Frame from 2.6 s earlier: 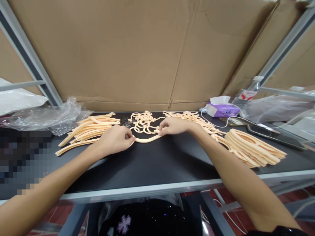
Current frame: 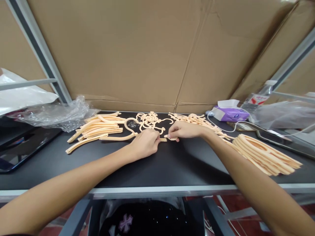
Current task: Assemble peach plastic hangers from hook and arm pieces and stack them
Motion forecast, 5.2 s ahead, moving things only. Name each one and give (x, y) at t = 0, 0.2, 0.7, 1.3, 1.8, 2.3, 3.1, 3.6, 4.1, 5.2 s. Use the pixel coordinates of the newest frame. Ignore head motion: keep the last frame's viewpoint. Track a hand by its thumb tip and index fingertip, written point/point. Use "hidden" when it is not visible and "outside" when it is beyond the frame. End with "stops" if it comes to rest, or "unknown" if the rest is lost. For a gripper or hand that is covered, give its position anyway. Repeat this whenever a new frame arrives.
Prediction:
peach notched hanger arm piece: (170, 138) (169, 138) (171, 140) (170, 140) (170, 140) (166, 140) (167, 133) (170, 135) (182, 139) (185, 141)
left hand: (158, 140)/(158, 143) (159, 140)/(158, 144) (158, 140)/(158, 143) (158, 140)/(159, 143) (158, 140)/(158, 143) (159, 140)/(159, 143) (156, 133)/(155, 136) (157, 135)/(156, 138) (161, 141)/(159, 143) (162, 144)/(161, 144)
right hand: (170, 138)/(175, 142) (170, 139)/(176, 143) (171, 141)/(177, 145) (170, 140)/(175, 144) (171, 139)/(173, 143) (166, 140)/(166, 141) (166, 135)/(167, 137) (166, 139)/(167, 139) (191, 125)/(186, 124) (185, 112)/(184, 111)

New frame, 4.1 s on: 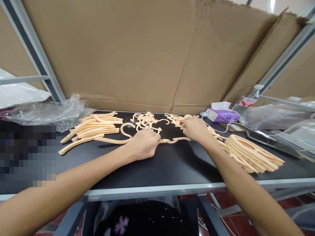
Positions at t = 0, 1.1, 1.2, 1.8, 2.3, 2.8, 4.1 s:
peach plastic hanger body with hook: (129, 140) (130, 140) (129, 140) (130, 140) (128, 137) (127, 136) (149, 121)
peach notched hanger arm piece: hidden (181, 115) (175, 118) (166, 123) (164, 131) (160, 130) (122, 131)
left hand: (158, 141)/(155, 144) (159, 144)/(157, 145) (159, 144)/(157, 145) (160, 141)/(159, 143) (161, 131)/(158, 135) (156, 130)/(156, 134) (126, 134)/(115, 139)
right hand: (186, 126)/(181, 125) (180, 114)/(180, 112) (181, 112)/(180, 111) (172, 117)/(173, 116) (164, 129)/(166, 127) (158, 140)/(156, 143) (169, 129)/(166, 130)

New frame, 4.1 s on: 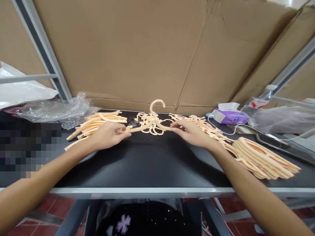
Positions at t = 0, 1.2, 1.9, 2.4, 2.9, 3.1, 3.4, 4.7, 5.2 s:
peach plastic hanger body with hook: (153, 120) (158, 133) (157, 137) (157, 139) stops
peach notched hanger arm piece: (127, 130) (131, 133) (131, 139) stops
left hand: (130, 133)/(119, 138) (131, 134)/(131, 135) (131, 139)/(132, 140) (131, 141)/(133, 142) (133, 142)/(134, 143) (131, 143)/(133, 143) (131, 143)/(132, 145) (132, 141)/(130, 146) (129, 140)/(131, 145)
right hand: (174, 129)/(171, 131) (157, 133)/(158, 135) (157, 137)/(157, 139) (157, 139)/(157, 140) (156, 140)/(156, 142) stops

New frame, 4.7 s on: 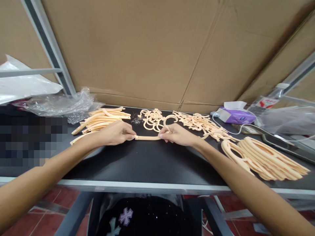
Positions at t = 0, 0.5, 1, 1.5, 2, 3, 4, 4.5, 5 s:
peach plastic hanger body with hook: (160, 136) (160, 136) (159, 136) (161, 136) (164, 129) (162, 99) (163, 107) (161, 101) (167, 108)
peach notched hanger arm piece: hidden hidden hidden hidden (212, 135) (200, 109) (186, 101) (183, 107) (187, 113)
peach notched hanger arm piece: (134, 137) (135, 137) (135, 137) (135, 136) (133, 132) (127, 118) (131, 120) (129, 118) (132, 122)
left hand: (136, 137)/(133, 142) (133, 136)/(134, 141) (133, 136)/(131, 142) (134, 135)/(135, 137) (136, 135)/(137, 132) (131, 118)/(129, 121) (132, 122)/(129, 126) (131, 120)/(129, 124) (133, 124)/(132, 124)
right hand: (159, 137)/(160, 139) (158, 137)/(161, 139) (159, 137)/(162, 139) (159, 137)/(161, 139) (161, 129)/(162, 131) (181, 113)/(183, 108) (195, 100)/(182, 105) (183, 105)/(182, 109) (189, 105)/(185, 112)

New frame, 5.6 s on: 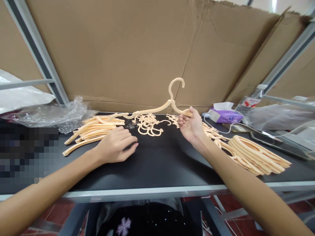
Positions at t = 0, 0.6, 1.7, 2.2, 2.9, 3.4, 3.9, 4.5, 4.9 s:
peach plastic hanger body with hook: (171, 102) (163, 109) (154, 116) (154, 121) (149, 139) (147, 147) (146, 154) (147, 156) (145, 157)
peach notched hanger arm piece: (187, 114) (181, 116) (173, 119) (169, 122) (161, 125) (154, 130) (150, 136) stops
peach notched hanger arm piece: (123, 115) (124, 124) (127, 128) (128, 125) (130, 126) (134, 131) (138, 136) stops
left hand: (134, 143)/(134, 144) (131, 132)/(124, 132) (131, 133)/(124, 137) (130, 128)/(124, 135) (131, 129)/(127, 134) (134, 132)/(131, 137) (139, 137)/(136, 142) (142, 142)/(134, 149) (145, 145)/(141, 150)
right hand: (189, 108)/(186, 113) (183, 110)/(181, 115) (175, 110)/(173, 119) (173, 112)/(174, 121) (160, 119)/(164, 127) (155, 125)/(159, 132) (148, 133)/(152, 138) (147, 138)/(149, 136) (146, 139)/(148, 136)

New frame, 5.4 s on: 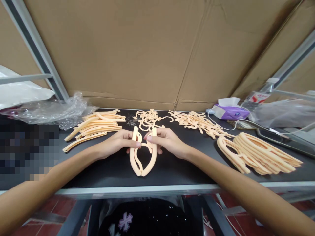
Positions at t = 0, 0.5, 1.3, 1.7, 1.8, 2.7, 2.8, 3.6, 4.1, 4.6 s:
peach plastic hanger body with hook: (143, 159) (138, 161) (134, 160) (135, 158) (136, 155) (135, 142) (135, 142) (132, 145) (129, 148) (130, 149)
peach notched hanger arm piece: (149, 139) (149, 148) (149, 155) (151, 155) (151, 153) (151, 144) (151, 144) (146, 149) (148, 149) (149, 150)
peach notched hanger arm piece: (139, 138) (139, 141) (142, 146) (144, 146) (145, 143) (147, 131) (147, 131) (142, 134) (140, 136) (141, 138)
left hand: (143, 146)/(139, 149) (142, 148)/(136, 147) (140, 145)/(141, 140) (139, 141)/(139, 140) (139, 139)/(139, 139) (140, 135)/(138, 134) (139, 135)/(138, 134) (138, 149)/(137, 143) (140, 140)/(139, 145) (142, 141)/(140, 147)
right hand: (145, 138)/(146, 143) (145, 144)/(146, 145) (147, 161)/(141, 148) (150, 167)/(142, 147) (149, 165)/(142, 143) (148, 153)/(146, 137) (148, 153)/(145, 138) (146, 156)/(141, 143) (145, 159)/(139, 138) (144, 159)/(141, 139)

